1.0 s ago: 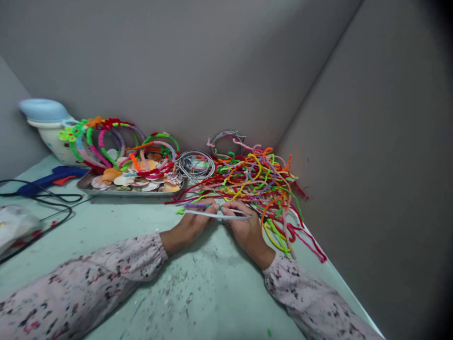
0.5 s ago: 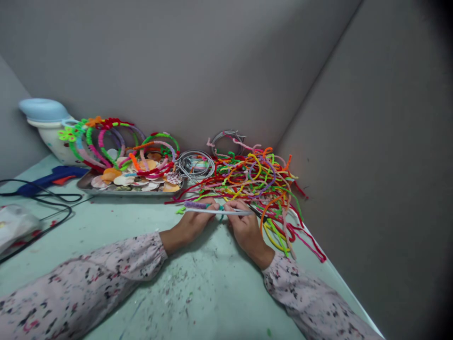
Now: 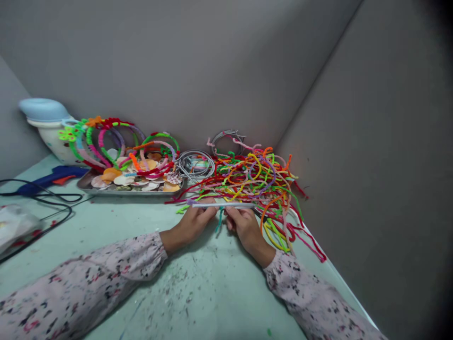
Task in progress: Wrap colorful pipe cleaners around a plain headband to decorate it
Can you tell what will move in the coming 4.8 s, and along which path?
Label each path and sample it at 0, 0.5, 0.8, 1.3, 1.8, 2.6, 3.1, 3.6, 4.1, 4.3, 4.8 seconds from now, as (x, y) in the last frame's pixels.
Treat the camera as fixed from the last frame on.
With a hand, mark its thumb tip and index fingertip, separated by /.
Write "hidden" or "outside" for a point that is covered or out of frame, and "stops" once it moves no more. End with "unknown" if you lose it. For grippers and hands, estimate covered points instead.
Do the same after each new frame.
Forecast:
white headband with purple wrapping: (221, 205) (221, 208) (222, 211) (223, 214) (224, 212) (217, 196) (217, 195) (217, 198) (218, 197) (218, 200) (220, 213)
teal pipe cleaner: (220, 218) (220, 220) (220, 221) (220, 221) (223, 221) (218, 214) (218, 215) (220, 211) (222, 207) (223, 205) (226, 203)
right hand: (227, 205)/(229, 221) (227, 206)/(228, 220) (228, 206)/(228, 219) (228, 209)/(227, 220) (228, 209)/(227, 221) (224, 213)/(222, 205) (222, 213)/(223, 207) (222, 212)/(224, 207) (222, 210)/(224, 208) (222, 210)/(225, 209) (225, 211)/(228, 213)

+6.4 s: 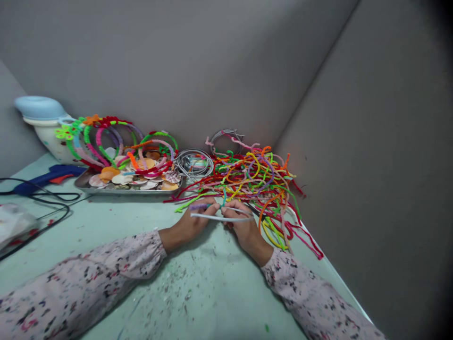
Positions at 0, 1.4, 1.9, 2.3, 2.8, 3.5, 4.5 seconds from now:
white headband with purple wrapping: (221, 218) (214, 205) (214, 215) (215, 220) (216, 222) (218, 216) (222, 215)
teal pipe cleaner: (224, 201) (218, 202) (219, 206) (219, 207) (220, 210) (221, 211) (222, 217)

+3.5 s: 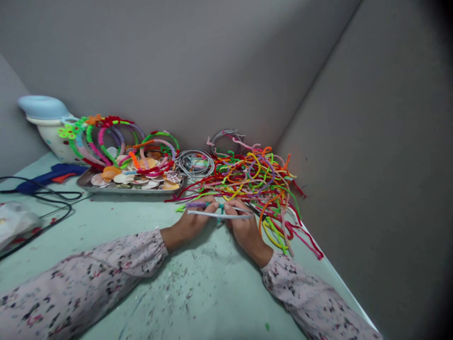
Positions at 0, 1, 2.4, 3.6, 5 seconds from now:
white headband with purple wrapping: (219, 215) (223, 215) (223, 208) (218, 204) (224, 220)
right hand: (228, 206)/(224, 211) (228, 206)/(226, 215) (229, 207)/(229, 219) (223, 209)/(221, 207) (225, 206)/(226, 213)

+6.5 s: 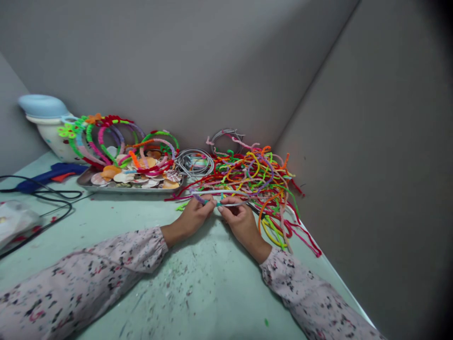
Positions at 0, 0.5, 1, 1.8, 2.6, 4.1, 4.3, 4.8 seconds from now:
white headband with purple wrapping: (217, 194) (218, 197) (219, 198) (219, 206) (221, 205) (224, 207) (223, 210) (223, 205)
teal pipe cleaner: (219, 201) (219, 203) (219, 203) (220, 203) (222, 208) (223, 214) stops
right hand: (221, 207)/(222, 202) (222, 206)/(222, 202) (222, 206)/(221, 203) (224, 206)/(222, 206) (227, 203)/(224, 210) (228, 204)/(228, 216) stops

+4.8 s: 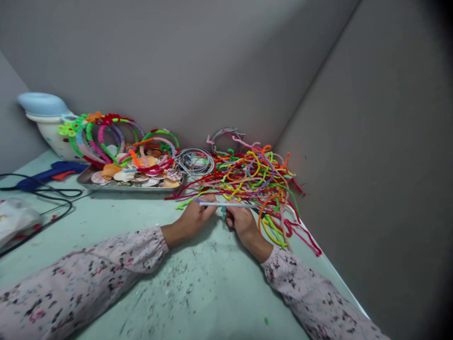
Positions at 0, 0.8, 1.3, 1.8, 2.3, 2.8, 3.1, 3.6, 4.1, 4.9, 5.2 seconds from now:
white headband with purple wrapping: (223, 204) (216, 192) (216, 196) (216, 203) (218, 204) (223, 213) (226, 216) (217, 192) (217, 194) (220, 198) (221, 204)
teal pipe cleaner: (224, 213) (220, 206) (220, 205) (220, 202) (223, 200) (225, 201) (226, 202) (220, 201) stops
right hand: (228, 203)/(228, 216) (224, 207)/(221, 200) (224, 205)/(222, 201) (223, 206)/(222, 205) (223, 206)/(225, 207) (225, 204)/(227, 211) (226, 204)/(228, 211) (223, 206)/(227, 202) (223, 205)/(222, 201) stops

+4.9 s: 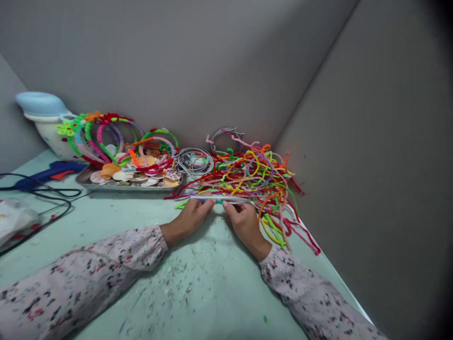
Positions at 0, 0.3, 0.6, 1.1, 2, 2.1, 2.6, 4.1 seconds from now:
right hand: (225, 202)/(222, 200) (226, 203)/(221, 201) (226, 203)/(223, 201) (227, 201)/(224, 208) (228, 204)/(228, 214) (228, 204)/(228, 214) (228, 204)/(229, 216) (222, 204)/(220, 199)

